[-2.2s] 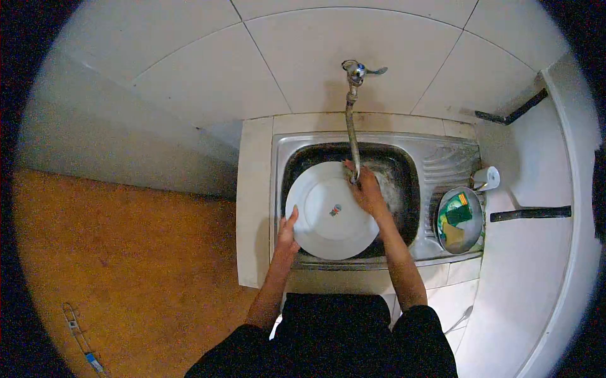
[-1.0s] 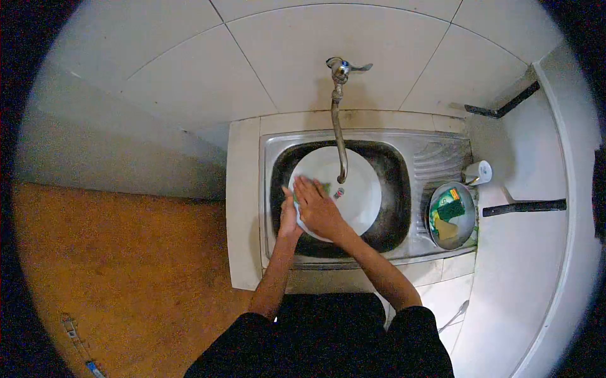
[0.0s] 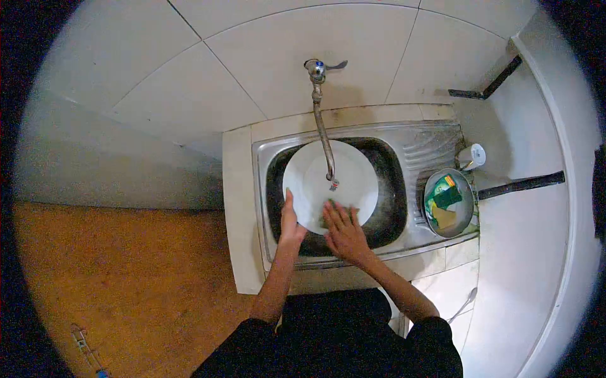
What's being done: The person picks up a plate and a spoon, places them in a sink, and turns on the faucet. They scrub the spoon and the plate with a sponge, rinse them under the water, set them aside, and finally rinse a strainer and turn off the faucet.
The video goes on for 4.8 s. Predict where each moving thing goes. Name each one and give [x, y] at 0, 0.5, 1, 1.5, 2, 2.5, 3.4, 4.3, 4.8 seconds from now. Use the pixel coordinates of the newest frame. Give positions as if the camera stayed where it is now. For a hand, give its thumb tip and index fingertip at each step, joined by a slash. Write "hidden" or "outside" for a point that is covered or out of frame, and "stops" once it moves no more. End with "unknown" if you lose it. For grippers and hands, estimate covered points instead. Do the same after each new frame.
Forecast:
white plate: [330, 187] [331, 188] [322, 193] [328, 190] [295, 191] [297, 193] [385, 192] [419, 229] [450, 278]
light green scouring sponge: [337, 215] [340, 217] [342, 186] [436, 199] [447, 201] stops
left hand: [288, 189]/[303, 183] [286, 191]/[302, 186] [279, 195]/[293, 189] [285, 189]/[297, 184] [254, 199]/[270, 194] [251, 192]/[268, 189] [351, 158]/[360, 166] [379, 200]/[378, 193] [441, 249]/[439, 247]
right hand: [329, 231]/[330, 206] [333, 233]/[331, 208] [344, 193]/[349, 170] [440, 211]/[447, 193] [342, 176]/[344, 173] [340, 181]/[334, 177] [394, 228]/[406, 216] [457, 264]/[472, 249] [468, 317]/[459, 303]

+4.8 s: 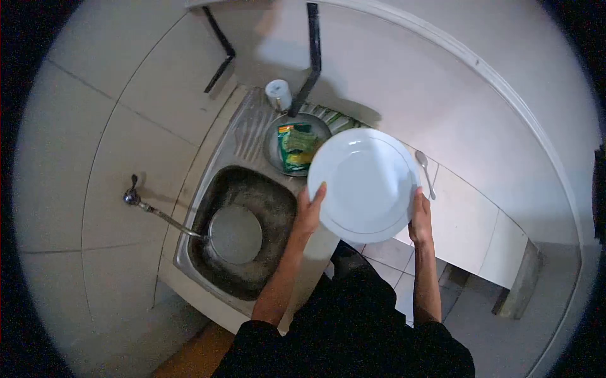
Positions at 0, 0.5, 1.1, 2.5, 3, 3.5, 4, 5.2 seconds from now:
white plate: [364, 185] [398, 194] [396, 187] [387, 194] stops
round steel bowl: [235, 234] [235, 234] [235, 234] [241, 233] [243, 233] [243, 238] [235, 254] [238, 231]
left hand: [321, 182]/[324, 180] [374, 189]/[363, 186] [362, 191]/[355, 177] [229, 260]/[231, 263] [239, 260]/[240, 261] [226, 262]/[223, 268] [210, 263]/[204, 270] [219, 257]/[222, 263]
right hand: [424, 186]/[406, 186] [431, 201]/[429, 216] [426, 195]/[437, 200] [262, 214]/[265, 212] [257, 211]/[261, 209] [267, 221]/[269, 220] [259, 240]/[262, 243] [260, 215]/[266, 213]

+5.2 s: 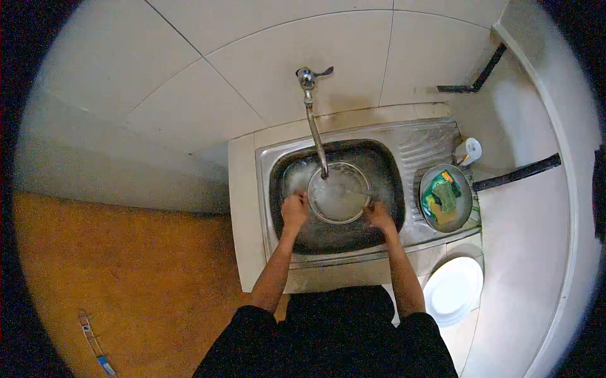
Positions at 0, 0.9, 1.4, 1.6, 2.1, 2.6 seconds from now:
left hand: [306, 193]/[300, 197] [311, 180]/[307, 185] [304, 208]/[305, 200] [309, 213]/[309, 203] [323, 182]/[318, 171] [319, 194]/[321, 189]
right hand: [365, 202]/[368, 205] [349, 202]/[346, 198] [341, 217]/[342, 215] [347, 202]/[345, 202] [345, 171]/[348, 171] [316, 83]/[322, 59]

